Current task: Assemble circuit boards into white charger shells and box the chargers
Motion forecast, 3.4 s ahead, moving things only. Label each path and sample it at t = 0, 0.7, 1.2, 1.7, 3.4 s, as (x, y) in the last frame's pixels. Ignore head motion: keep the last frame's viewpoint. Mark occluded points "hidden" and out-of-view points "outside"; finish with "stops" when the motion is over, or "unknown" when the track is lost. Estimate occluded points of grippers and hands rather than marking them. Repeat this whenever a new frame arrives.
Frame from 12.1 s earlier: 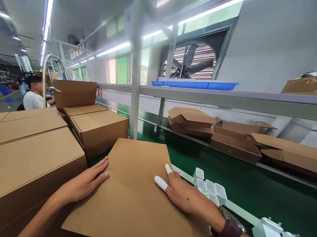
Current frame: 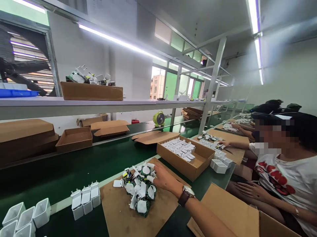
bunch of empty white charger shells: (25, 221) (25, 221) (25, 221) (25, 221) outside

